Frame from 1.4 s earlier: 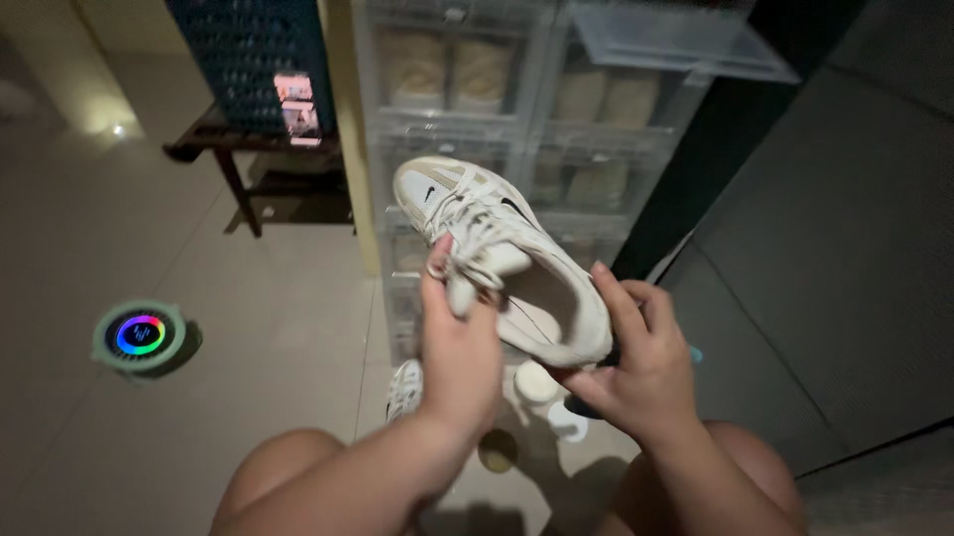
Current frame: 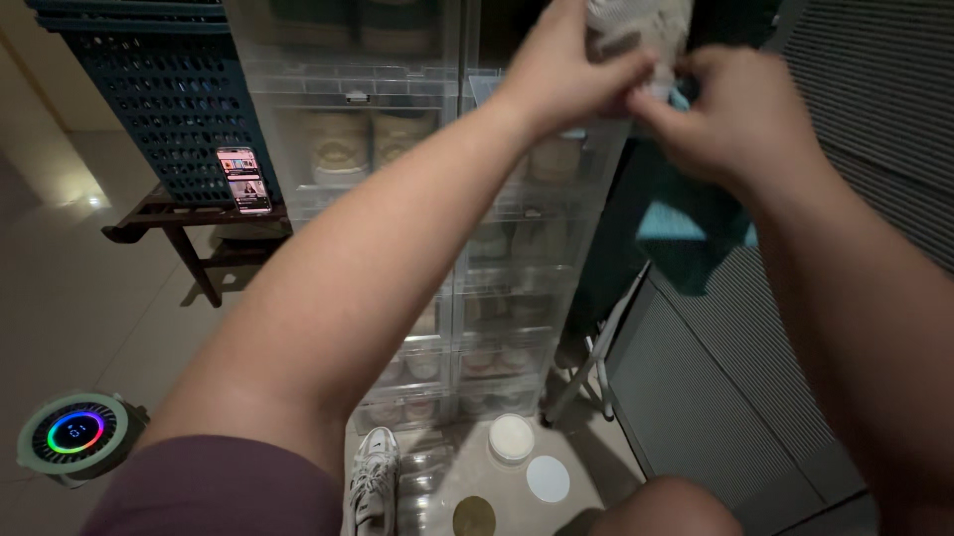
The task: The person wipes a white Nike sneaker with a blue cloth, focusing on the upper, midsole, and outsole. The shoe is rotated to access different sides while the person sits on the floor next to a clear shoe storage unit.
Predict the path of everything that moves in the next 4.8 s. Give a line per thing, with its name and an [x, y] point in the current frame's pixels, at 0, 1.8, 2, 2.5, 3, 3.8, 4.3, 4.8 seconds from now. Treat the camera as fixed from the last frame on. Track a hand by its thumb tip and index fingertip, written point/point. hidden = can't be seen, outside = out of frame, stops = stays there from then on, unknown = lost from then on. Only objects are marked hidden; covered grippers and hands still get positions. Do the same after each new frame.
blue cloth: [689, 216] [594, 274] [532, 309] [437, 360] [429, 359] [441, 360] [454, 379] [458, 450]
left hand: [644, 62]/[611, 3] [580, 120]/[577, 105] [491, 246]/[492, 226] [416, 354]/[422, 342] [408, 364]/[389, 326] [413, 333]/[408, 332] [375, 386]/[391, 388] [375, 492]/[383, 488]
right hand: [635, 106]/[689, 82] [590, 198]/[597, 163] [551, 244]/[553, 218] [469, 309]/[452, 301] [454, 359]/[450, 319] [451, 335]/[444, 323] [458, 346]/[456, 337] [469, 421]/[458, 416]

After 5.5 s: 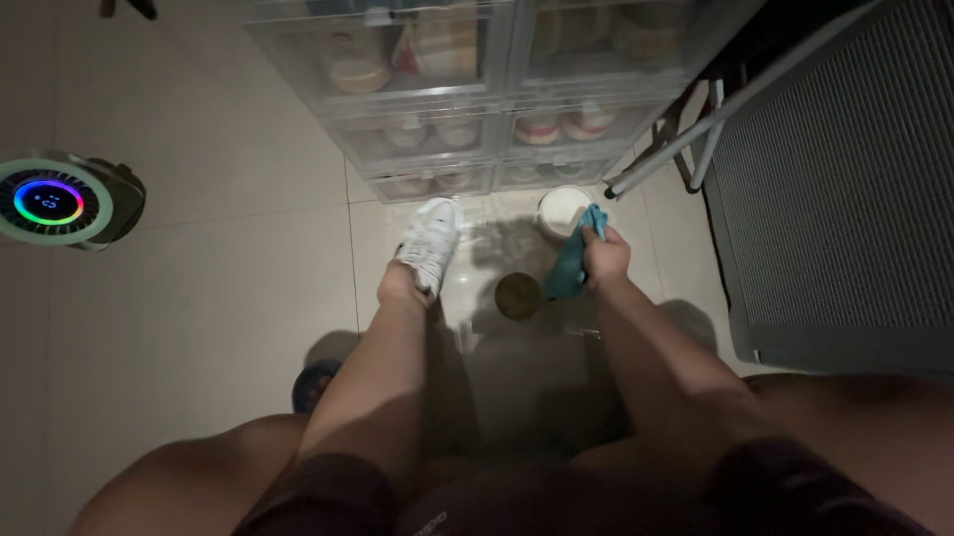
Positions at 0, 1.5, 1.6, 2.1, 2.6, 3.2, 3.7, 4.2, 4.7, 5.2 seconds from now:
white and beige Nike sneaker: [426, 250] [446, 249] [446, 248] [448, 255] [458, 173] [548, 157] [534, 164] [451, 161] [481, 126] [552, 129]
blue cloth: [577, 253] [557, 213] [558, 215] [572, 215] [623, 133] [939, 53] [844, 156] [662, 249] [694, 242] [707, 241]
left hand: [402, 260]/[410, 257] [412, 250]/[424, 243] [411, 245]/[426, 238] [420, 245]/[439, 241] [460, 151]/[473, 147] [558, 166]/[567, 97] [508, 85]/[520, 83] [458, 78]/[382, 16] [590, 137]/[601, 71] [570, 142]/[574, 57]
right hand: [584, 225]/[584, 223] [550, 220]/[559, 211] [550, 219]/[559, 211] [591, 182]/[572, 187] [673, 80]/[624, 72] [917, 22]/outside [877, 106]/[786, 30] [675, 210]/[624, 140] [724, 174]/[661, 119] [716, 195]/[731, 148]

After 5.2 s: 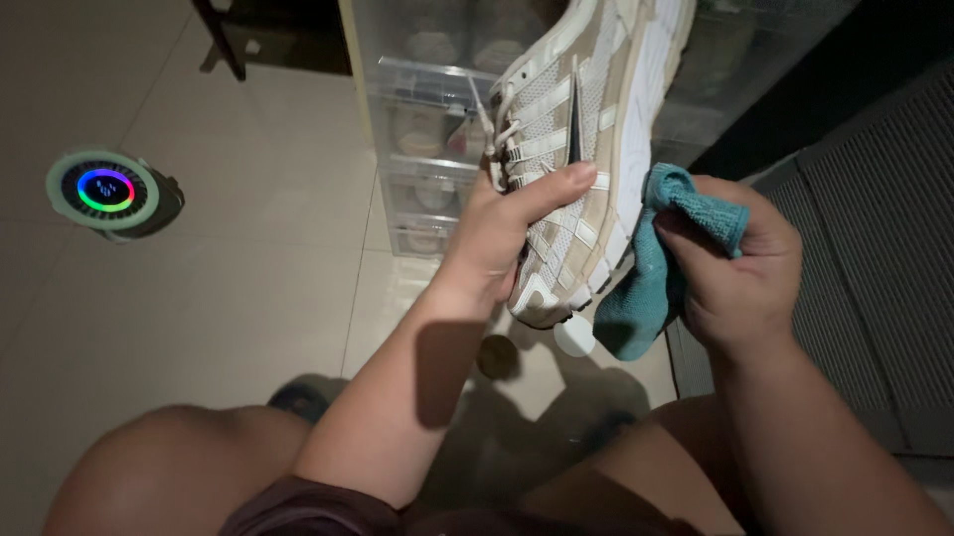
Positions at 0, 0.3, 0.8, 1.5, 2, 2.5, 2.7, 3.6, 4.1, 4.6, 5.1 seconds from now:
white and beige Nike sneaker: [584, 141] [574, 157] [578, 182] [574, 200] [571, 203] [573, 197] [572, 207] [593, 199] [598, 202] [599, 222] [598, 227]
blue cloth: [660, 256] [643, 267] [680, 235] [635, 255] [653, 236] [639, 250] [644, 247] [671, 279] [653, 284] [675, 277] [681, 279]
left hand: [584, 173]/[589, 138] [557, 144]/[551, 108] [558, 158]/[572, 138] [545, 190]/[556, 156] [540, 185]/[553, 161] [541, 185]/[555, 154] [543, 197]/[556, 158] [544, 195]/[571, 162] [548, 203]/[572, 165] [554, 213]/[576, 177] [555, 216]/[577, 181]
right hand: [666, 228]/[673, 199] [643, 237]/[639, 212] [671, 218]/[666, 187] [616, 271]/[609, 219] [632, 268]/[629, 197] [620, 250]/[620, 204] [632, 249]/[635, 200] [655, 293]/[643, 240] [622, 287]/[633, 241] [640, 307]/[644, 254] [644, 308]/[647, 258]

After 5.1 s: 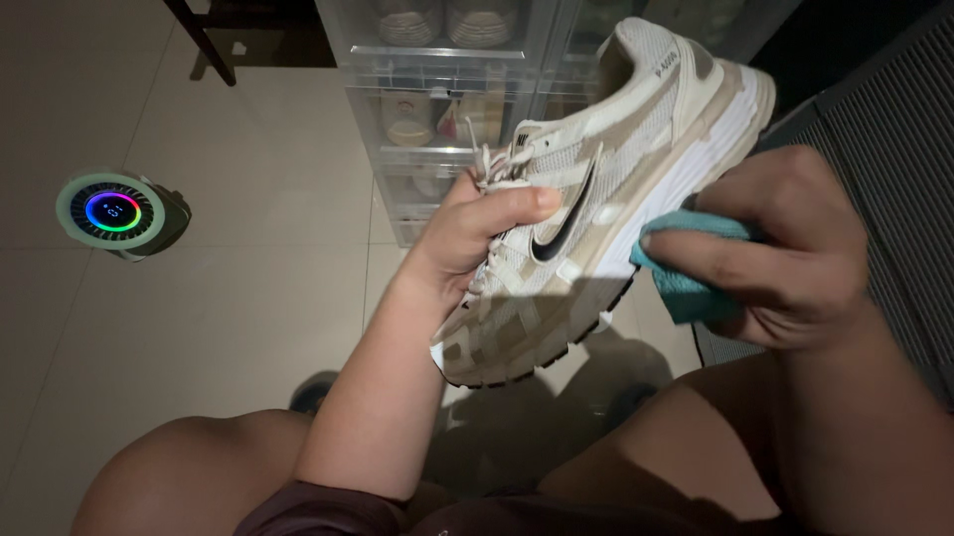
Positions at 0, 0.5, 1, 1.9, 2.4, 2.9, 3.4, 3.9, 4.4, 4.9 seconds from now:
white and beige Nike sneaker: [596, 208] [604, 212] [604, 201] [583, 191] [534, 147] [576, 120] [639, 62] [571, 116] [525, 168] [528, 179]
blue cloth: [689, 265] [688, 277] [737, 268] [653, 205] [651, 257] [644, 244] [676, 215] [615, 265] [567, 321] [604, 279]
left hand: [546, 200]/[571, 158] [550, 205]/[577, 165] [545, 196]/[575, 165] [556, 155]/[542, 108] [502, 133]/[498, 94] [562, 150]/[574, 127] [621, 244]/[552, 92] [519, 233]/[487, 78] [397, 178]/[461, 98] [395, 136]/[446, 90]
right hand: [648, 299]/[649, 243] [665, 329]/[654, 253] [710, 308]/[688, 252] [659, 219]/[646, 174] [648, 206]/[619, 198] [670, 167]/[649, 161] [733, 140]/[707, 105] [650, 195]/[624, 187] [574, 247]/[539, 237] [596, 298]/[582, 238]

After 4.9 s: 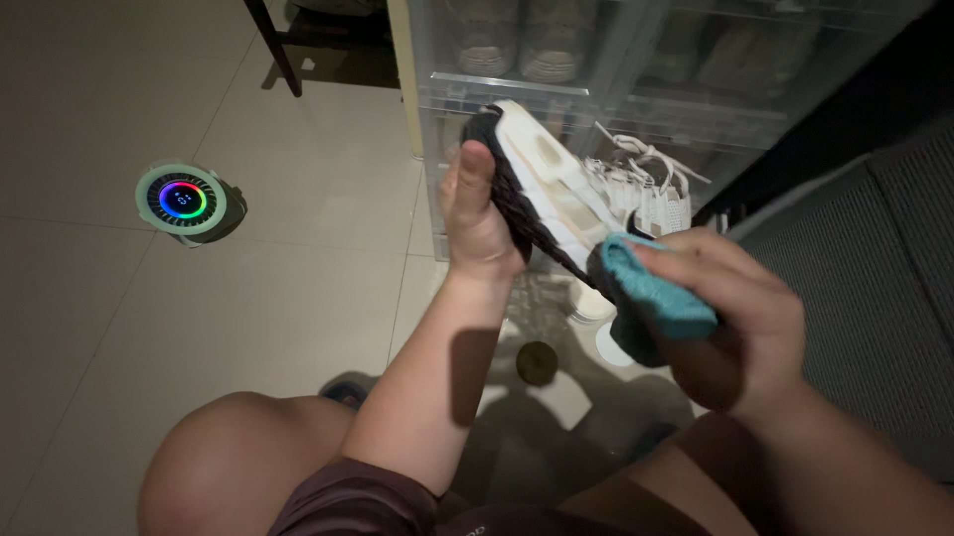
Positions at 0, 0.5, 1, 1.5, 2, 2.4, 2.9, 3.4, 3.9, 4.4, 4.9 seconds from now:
white and beige Nike sneaker: [578, 201] [609, 221] [602, 225] [591, 216] [594, 227] [594, 232] [598, 244] [607, 249] [614, 270] [612, 270] [607, 263]
blue cloth: [648, 295] [650, 278] [648, 286] [617, 312] [652, 261] [641, 283] [651, 283] [729, 282] [682, 253] [687, 274] [671, 288]
left hand: [467, 153]/[509, 117] [571, 196]/[576, 164] [585, 194]/[577, 165] [508, 172]/[547, 152] [556, 209]/[570, 171] [570, 226]/[580, 185] [580, 240]/[590, 196] [557, 222]/[585, 189] [619, 275]/[619, 232] [613, 273]/[614, 226] [600, 249]/[609, 213]
right hand: [639, 312]/[631, 256] [622, 266]/[639, 242] [610, 264]/[633, 245] [596, 306]/[607, 277] [625, 265]/[637, 222] [617, 273]/[625, 233] [618, 274]/[633, 241] [718, 275]/[714, 239] [663, 257]/[661, 216] [660, 273]/[665, 239] [644, 280]/[647, 249]

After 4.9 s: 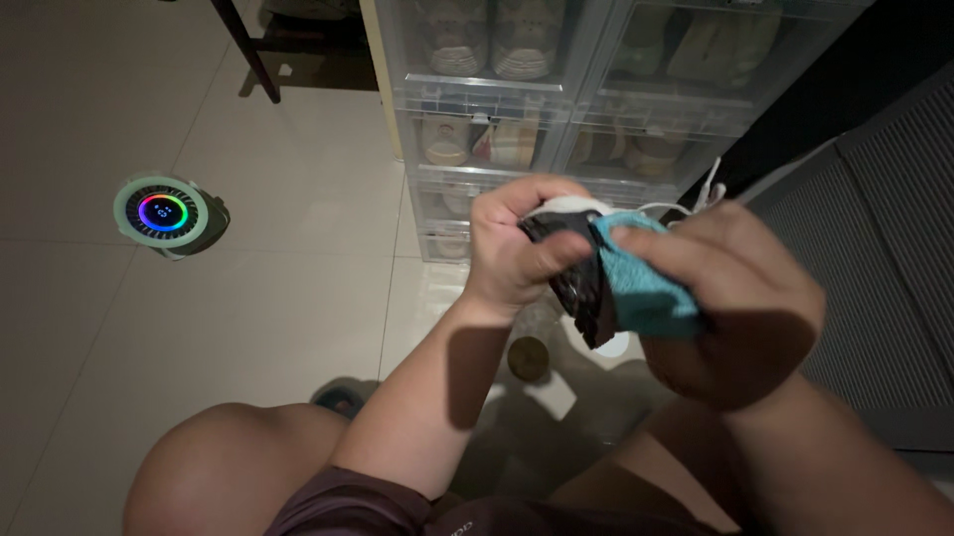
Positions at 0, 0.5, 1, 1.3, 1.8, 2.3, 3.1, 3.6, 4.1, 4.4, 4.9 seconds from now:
white and beige Nike sneaker: [584, 256] [582, 238] [585, 237] [580, 222] [572, 218] [557, 192] [569, 178] [578, 170] [586, 168] [600, 155] [619, 153]
blue cloth: [644, 277] [654, 320] [624, 283] [605, 299] [598, 289] [599, 287] [612, 273] [620, 261] [622, 257] [646, 246] [647, 244]
left hand: [575, 243]/[585, 206] [498, 207]/[542, 165] [550, 224]/[570, 194] [511, 183]/[541, 161] [504, 178]/[526, 158] [453, 166]/[486, 145] [376, 161]/[464, 105] [423, 159]/[483, 113] [420, 152]/[488, 107] [456, 131]/[518, 109] [493, 134]/[538, 121]
right hand: [617, 271]/[619, 239] [628, 322]/[630, 272] [604, 282]/[603, 241] [576, 298]/[584, 263] [571, 283]/[576, 250] [581, 276]/[583, 245] [597, 268]/[605, 242] [601, 249]/[614, 227] [604, 261]/[617, 227] [635, 243]/[644, 221] [646, 241]/[645, 212]

